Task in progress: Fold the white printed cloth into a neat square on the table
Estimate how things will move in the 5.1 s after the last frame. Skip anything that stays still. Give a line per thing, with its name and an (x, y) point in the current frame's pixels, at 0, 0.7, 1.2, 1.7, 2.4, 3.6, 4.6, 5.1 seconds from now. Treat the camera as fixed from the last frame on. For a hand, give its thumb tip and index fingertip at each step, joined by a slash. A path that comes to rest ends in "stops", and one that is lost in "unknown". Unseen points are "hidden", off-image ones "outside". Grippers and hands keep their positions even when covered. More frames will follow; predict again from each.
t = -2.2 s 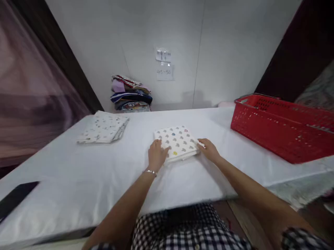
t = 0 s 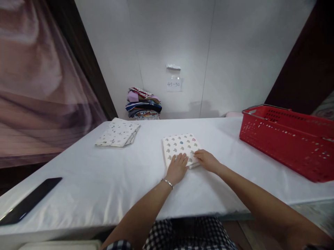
left hand: (188, 167)/(189, 158) (183, 152)/(178, 147) (182, 154)/(178, 147) (169, 146)/(164, 147) (163, 148)/(154, 150) (155, 154)/(155, 151) (156, 141)/(158, 138) (170, 147)/(168, 141)
right hand: (197, 157)/(192, 158) (186, 155)/(186, 149) (186, 144)/(187, 139) (193, 142)/(197, 140) (188, 142)/(194, 140) (173, 164)/(172, 155) (173, 164)/(172, 156) (184, 152)/(185, 145)

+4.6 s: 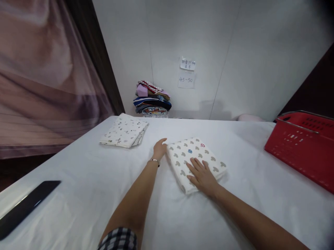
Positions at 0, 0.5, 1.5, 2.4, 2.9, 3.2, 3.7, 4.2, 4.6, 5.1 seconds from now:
white mushroom-print cloth: (194, 160) (194, 162) (187, 160) (186, 163) stops
left hand: (167, 145)/(169, 140) (183, 153)/(181, 146) (171, 158)/(164, 145) (203, 174)/(199, 172) (199, 171)/(197, 172) (201, 169)/(198, 173) (182, 156)/(177, 150) (180, 157)/(174, 151) (181, 156)/(175, 151) (179, 152)/(173, 146)
right hand: (189, 177)/(186, 165) (201, 161)/(201, 153) (207, 168)/(210, 170) (209, 186)/(211, 180) (208, 168)/(209, 170) (204, 162)/(207, 170) (205, 164)/(205, 167) (203, 166)/(204, 167) (205, 166)/(206, 167) (201, 157)/(203, 159)

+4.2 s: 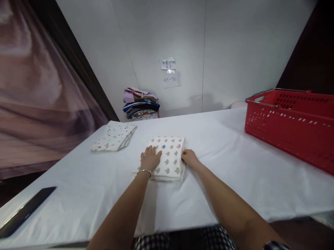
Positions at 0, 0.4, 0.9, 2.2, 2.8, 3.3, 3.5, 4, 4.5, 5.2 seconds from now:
left hand: (160, 152)/(155, 147) (160, 150)/(156, 147) (159, 147)/(155, 143) (163, 138)/(159, 136) (164, 136)/(163, 138) (164, 137)/(163, 138) (164, 136)/(163, 136) (172, 155)/(169, 148) (173, 157)/(171, 149) (177, 165)/(174, 155)
right hand: (181, 156)/(182, 157) (184, 156)/(184, 157) (181, 149)/(182, 150) (182, 144)/(183, 144) (184, 142)/(185, 143) (183, 141)/(185, 142) (182, 142)/(185, 143) (179, 155)/(185, 154) (179, 158)/(185, 159) (181, 165)/(186, 166)

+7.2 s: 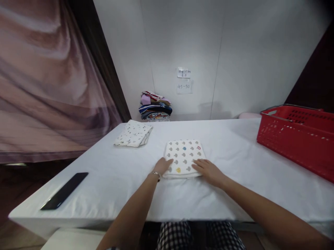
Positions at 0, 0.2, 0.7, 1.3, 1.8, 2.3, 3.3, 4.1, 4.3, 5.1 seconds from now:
white mushroom-print cloth: (183, 157) (187, 161) (188, 161) (189, 161) (191, 162) (197, 164) (198, 161) stops
left hand: (172, 160)/(166, 162) (176, 166)/(168, 167) (174, 164)/(172, 159) (172, 160)/(170, 162) (173, 160)/(168, 159) (176, 164)/(174, 162) (170, 154)/(171, 151) (190, 183)/(191, 184) (193, 187)/(194, 186) (201, 189)/(197, 188)
right hand: (204, 173)/(192, 167) (211, 176)/(199, 169) (200, 178)/(195, 170) (201, 156)/(206, 150) (202, 155)/(206, 150) (209, 154)/(207, 147) (205, 164)/(204, 156) (207, 186)/(201, 180) (205, 188)/(200, 181) (207, 186)/(202, 179)

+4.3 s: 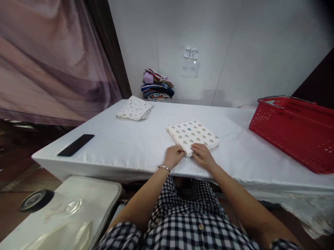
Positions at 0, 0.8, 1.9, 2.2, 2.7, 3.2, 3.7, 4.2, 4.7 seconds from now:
white mushroom-print cloth: (192, 136) (192, 136) (192, 136) (192, 136) (192, 136) (192, 136) (192, 136) (192, 135) (175, 131)
left hand: (184, 153)/(184, 153) (190, 155)/(187, 154) (187, 154)/(188, 149) (188, 153)/(188, 149) (188, 153)/(188, 149) (188, 154)/(188, 149) (181, 139)/(176, 138) (180, 132)/(177, 131) (160, 125)/(156, 124)
right hand: (194, 154)/(190, 149) (195, 152)/(192, 148) (223, 140)/(220, 139) (218, 141)/(215, 141) (219, 141)/(216, 140) (219, 141)/(218, 140) (218, 136)/(215, 136) (211, 138)/(211, 134) (188, 142)/(195, 136)

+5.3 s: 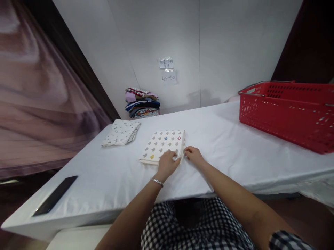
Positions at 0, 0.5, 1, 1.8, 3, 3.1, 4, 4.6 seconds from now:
left hand: (179, 159)/(177, 158) (180, 164)/(178, 157) (176, 161)/(178, 161) (178, 164)/(178, 157) (177, 149)/(177, 149) (177, 146)/(175, 143) (174, 141)/(170, 137) (174, 142)/(169, 136)
right hand: (186, 152)/(184, 152) (187, 153)/(184, 154) (185, 156)/(182, 157) (186, 158)/(180, 157) (184, 153)/(182, 154) (184, 153)/(182, 154) (185, 139)/(184, 140) (184, 137)/(183, 138)

